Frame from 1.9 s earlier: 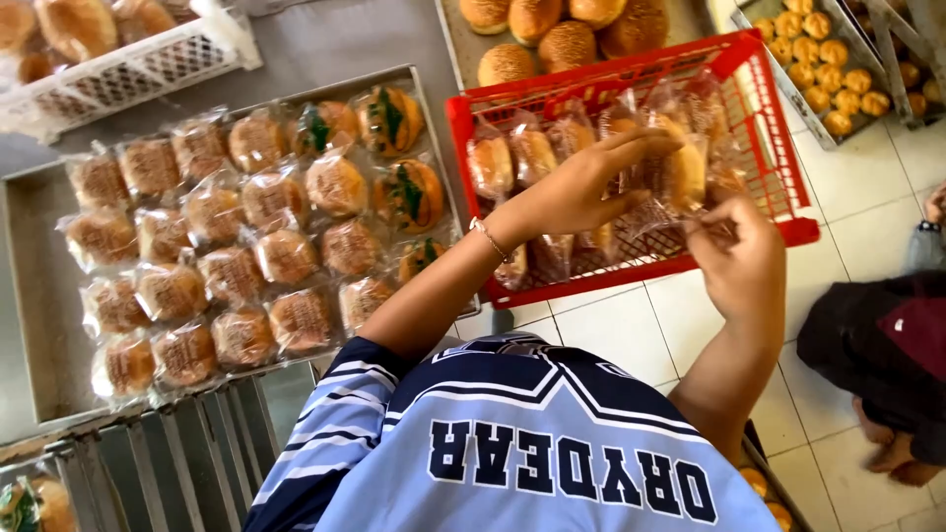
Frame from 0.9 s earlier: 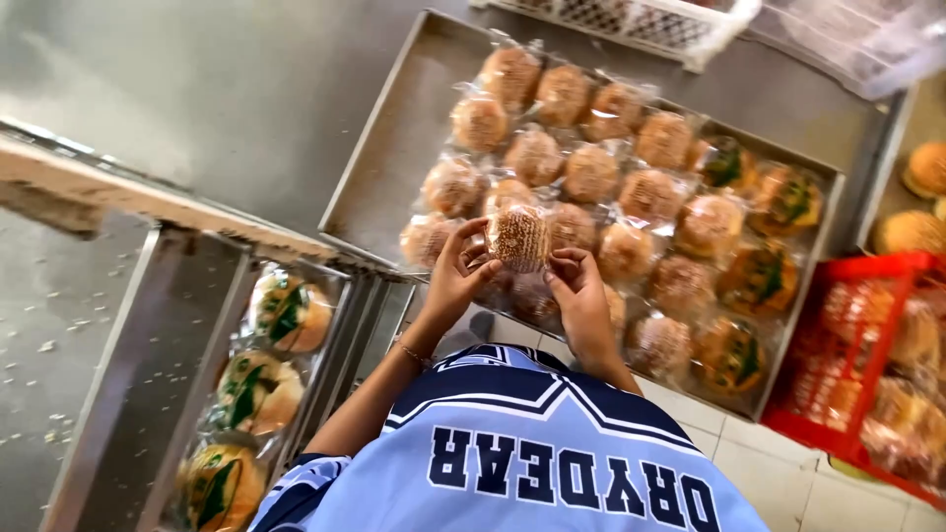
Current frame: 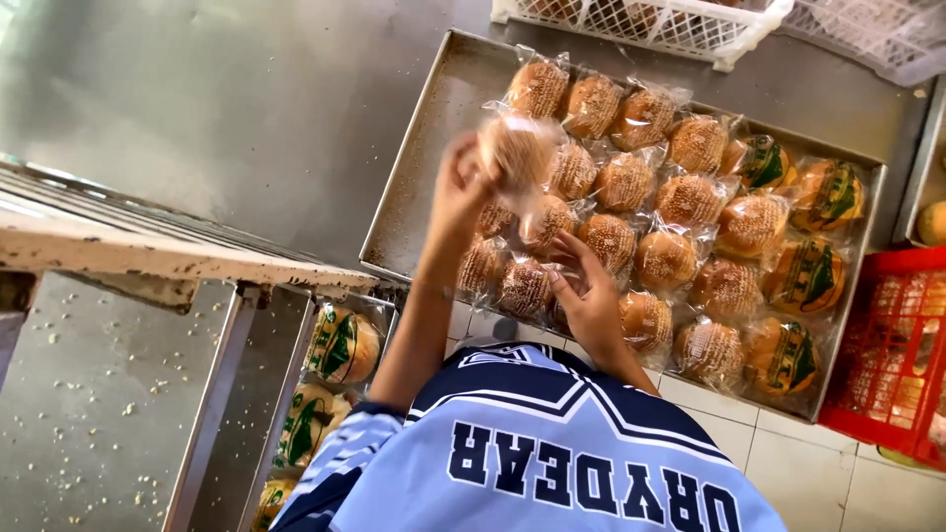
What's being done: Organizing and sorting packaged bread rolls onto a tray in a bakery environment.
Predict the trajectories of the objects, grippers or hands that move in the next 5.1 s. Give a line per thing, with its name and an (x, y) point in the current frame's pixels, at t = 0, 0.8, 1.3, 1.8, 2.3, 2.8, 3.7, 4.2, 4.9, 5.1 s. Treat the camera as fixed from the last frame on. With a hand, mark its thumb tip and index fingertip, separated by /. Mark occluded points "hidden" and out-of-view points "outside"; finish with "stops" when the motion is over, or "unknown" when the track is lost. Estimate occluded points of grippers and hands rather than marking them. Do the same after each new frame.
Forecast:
plastic-wrapped bread roll with white print: (516, 152) (467, 60) (455, 56) stops
plastic-wrapped bread roll with white print: hidden hidden hidden hidden outside (929, 313) outside (696, 228) (437, 223) (415, 175)
left hand: (505, 168)/(476, 131) (451, 57)/(441, 52) outside outside outside outside outside (635, 223)/(625, 192) (437, 235)/(412, 207) (418, 178)/(398, 164)
right hand: (546, 276)/(560, 232) (607, 285)/(610, 250) (808, 315)/(798, 293) outside outside outside outside (716, 277)/(722, 277) (495, 281)/(488, 268) (499, 283)/(490, 269)

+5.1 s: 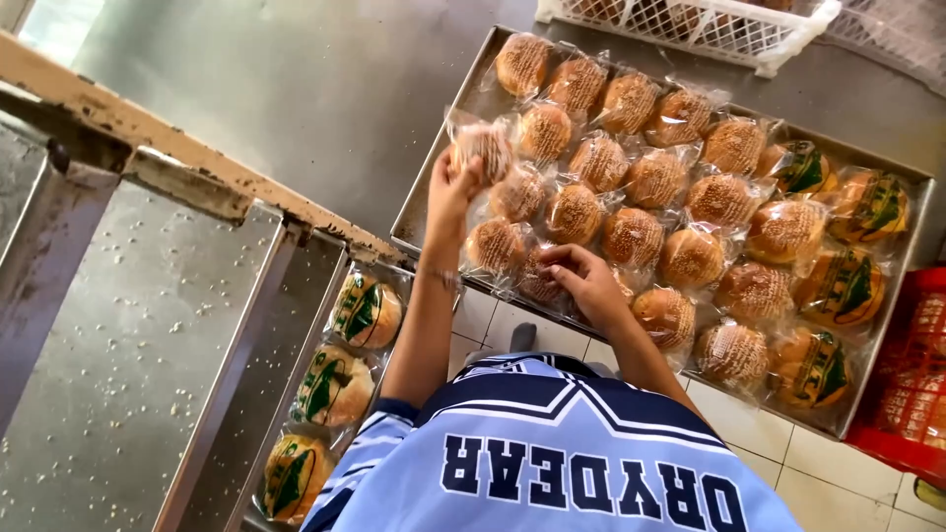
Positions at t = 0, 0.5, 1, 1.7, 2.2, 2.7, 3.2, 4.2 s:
plastic-wrapped bread roll with white print: (482, 151) (481, 113) (478, 96) stops
plastic-wrapped bread roll with white print: outside outside outside outside outside outside outside (679, 216)
left hand: (482, 157)/(461, 144) (488, 114)/(453, 107) (464, 107)/(447, 80) outside outside outside outside (667, 242)/(637, 192)
right hand: (551, 269)/(543, 254) (589, 277)/(581, 263) (679, 310)/(665, 293) outside outside outside outside (695, 253)/(715, 234)

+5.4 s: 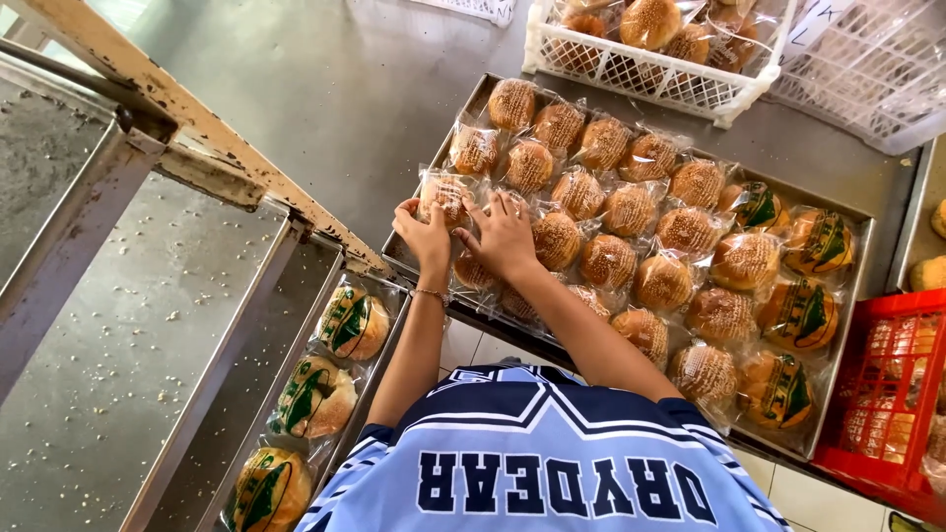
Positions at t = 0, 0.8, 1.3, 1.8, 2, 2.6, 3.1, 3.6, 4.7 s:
plastic-wrapped bread roll with white print: (446, 198) (453, 174) (466, 172) (479, 186) (480, 187) (452, 183) (424, 187) (412, 168) (456, 189)
left hand: (439, 206)/(420, 203) (431, 189)/(416, 186) (448, 192)/(437, 182) (467, 198)/(469, 193) (473, 195)/(480, 199) (462, 192)/(415, 192) (415, 177)/(403, 193) (411, 150)/(373, 148) outside
right hand: (456, 226)/(468, 201) (480, 189)/(489, 166) (466, 184)/(474, 183) (487, 197)/(491, 194) (494, 204)/(497, 198) (745, 287)/(722, 246) outside outside outside

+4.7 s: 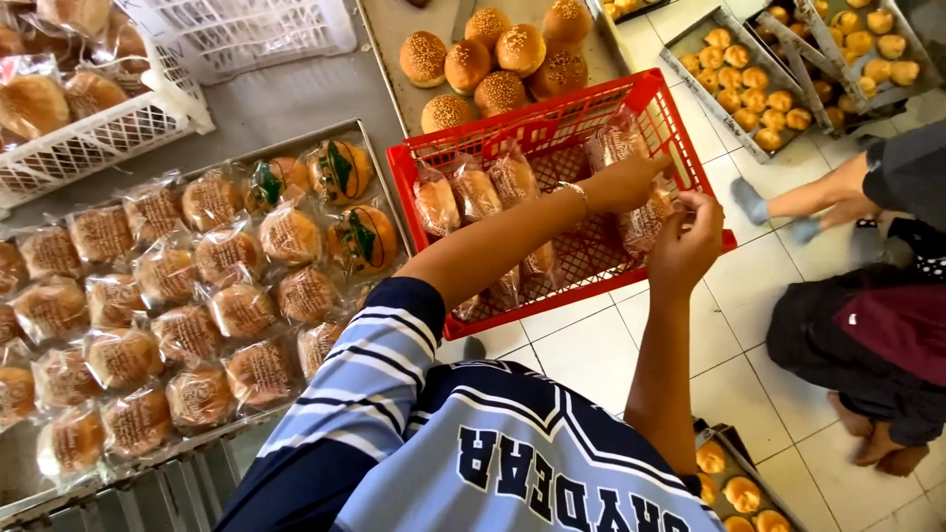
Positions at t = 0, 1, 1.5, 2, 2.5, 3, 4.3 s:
plastic-wrapped bread roll with white print: (647, 219) (602, 160) (270, 289) (21, 453) (72, 451) (71, 445) (81, 455)
rectangular metal tray of wrapped rolls: (177, 313) (177, 313) (177, 313) (177, 313) (177, 313) (177, 313) (223, 329)
left hand: (653, 189)/(666, 176) (599, 201)/(640, 163) (291, 332)/(241, 273) (29, 465)/(17, 476) (110, 446)/(62, 456) (118, 437)/(66, 448) (55, 433)/(66, 459)
right hand: (682, 210)/(679, 196) (592, 205)/(619, 158) (319, 305)/(319, 260) (84, 445)/(60, 403) (112, 437)/(96, 414) (149, 356)/(128, 343) (445, 253)/(467, 259)

